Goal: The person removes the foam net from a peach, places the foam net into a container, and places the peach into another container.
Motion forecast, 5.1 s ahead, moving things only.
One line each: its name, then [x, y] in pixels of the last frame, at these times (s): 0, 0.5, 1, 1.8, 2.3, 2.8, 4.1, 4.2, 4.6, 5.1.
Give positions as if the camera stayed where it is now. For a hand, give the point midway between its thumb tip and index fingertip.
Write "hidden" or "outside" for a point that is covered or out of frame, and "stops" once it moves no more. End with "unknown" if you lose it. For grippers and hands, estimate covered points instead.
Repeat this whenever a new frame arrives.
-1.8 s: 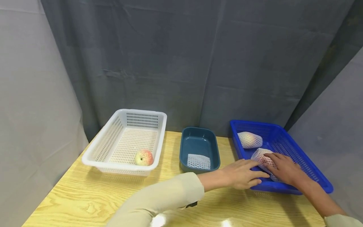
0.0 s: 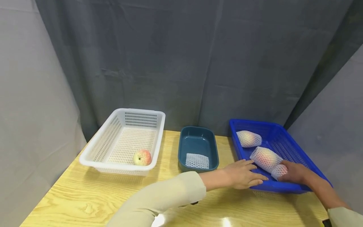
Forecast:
yellow-pink peach: hidden [285, 169] [285, 164] [277, 157] [271, 155] [266, 153] [242, 152] [240, 152] [233, 154] [224, 157]
white foam net: hidden [283, 169] [284, 165] [276, 157] [270, 156] [264, 154] [240, 152] [238, 152] [232, 154] [222, 157]

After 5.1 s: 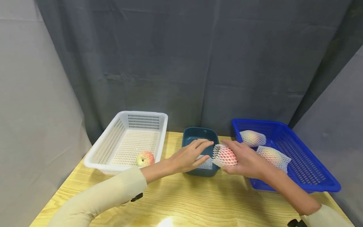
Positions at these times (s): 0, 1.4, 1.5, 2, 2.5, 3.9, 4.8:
yellow-pink peach: [228, 157] [212, 171] [212, 173] [212, 180] [209, 186] [202, 190] [210, 187]
white foam net: [226, 157] [210, 172] [210, 173] [211, 181] [207, 186] [201, 190] [208, 187]
left hand: [215, 149] [204, 163] [203, 165] [203, 168] [202, 174] [198, 182] [191, 181]
right hand: [226, 153] [211, 169] [211, 170] [211, 178] [208, 184] [201, 187] [212, 183]

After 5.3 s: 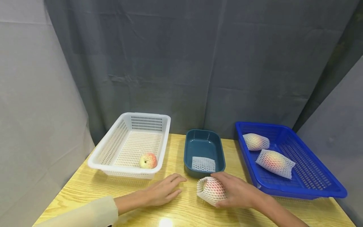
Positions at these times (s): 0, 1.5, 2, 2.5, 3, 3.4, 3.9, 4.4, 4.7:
yellow-pink peach: [214, 191] [216, 192] [216, 192] [216, 192] [215, 191] [212, 191] [212, 191] [215, 185] [215, 183]
white foam net: [212, 191] [214, 191] [214, 191] [214, 191] [213, 191] [210, 191] [210, 191] [213, 185] [213, 183]
left hand: [189, 183] [172, 182] [177, 182] [186, 180] [195, 182] [198, 184] [198, 182] [199, 179] [200, 177]
right hand: [217, 187] [235, 190] [231, 190] [225, 190] [218, 188] [214, 188] [214, 188] [218, 182] [219, 181]

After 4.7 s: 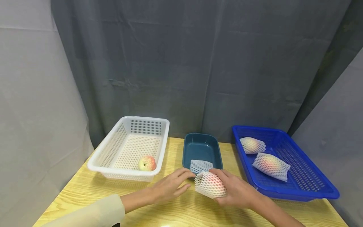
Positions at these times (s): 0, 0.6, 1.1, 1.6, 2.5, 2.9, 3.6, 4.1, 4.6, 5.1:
yellow-pink peach: [213, 185] [210, 185] [208, 184] [205, 182] [194, 170] [186, 163] [171, 157] [159, 152] [151, 151] [147, 149]
white foam net: [211, 185] [208, 184] [206, 184] [204, 182] [208, 169] [208, 160] [201, 147] [199, 149] [197, 153] [197, 158]
left hand: [198, 179] [202, 181] [203, 182] [206, 180] [199, 170] [191, 164] [176, 157] [164, 153] [157, 153] [153, 150]
right hand: [216, 182] [212, 182] [211, 181] [210, 177] [217, 166] [217, 158] [211, 147] [209, 149] [207, 156] [204, 162]

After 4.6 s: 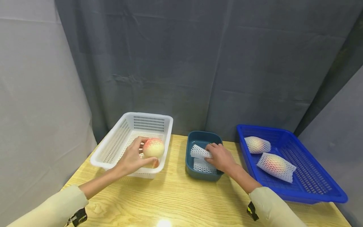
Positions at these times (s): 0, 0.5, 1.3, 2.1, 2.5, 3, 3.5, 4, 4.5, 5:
yellow-pink peach: [154, 149] [150, 146] [142, 142] [140, 147] [138, 147] [136, 149] [134, 150] [132, 156] [132, 159] [131, 161]
white foam net: [201, 153] [201, 157] [200, 157] [205, 158] stops
left hand: [160, 150] [156, 148] [148, 143] [147, 146] [146, 146] [143, 148] [141, 149] [140, 155] [140, 158] [139, 159]
right hand: [210, 155] [207, 161] [203, 156] [188, 156] [179, 159] [172, 161] [168, 163] [164, 165] [161, 167] [160, 167]

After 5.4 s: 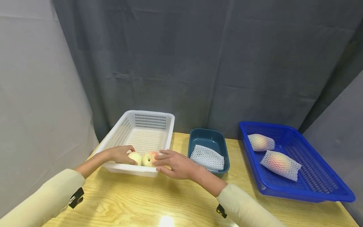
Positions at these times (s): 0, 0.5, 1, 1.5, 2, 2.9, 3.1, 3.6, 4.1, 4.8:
left hand: [142, 157] [144, 156] [143, 157] [145, 153] [147, 144] [165, 134] [169, 135] [182, 136] [199, 140] [222, 147]
right hand: [161, 165] [162, 165] [162, 165] [161, 165] [162, 165] [183, 149] [190, 146] [204, 141] [219, 140] [236, 144]

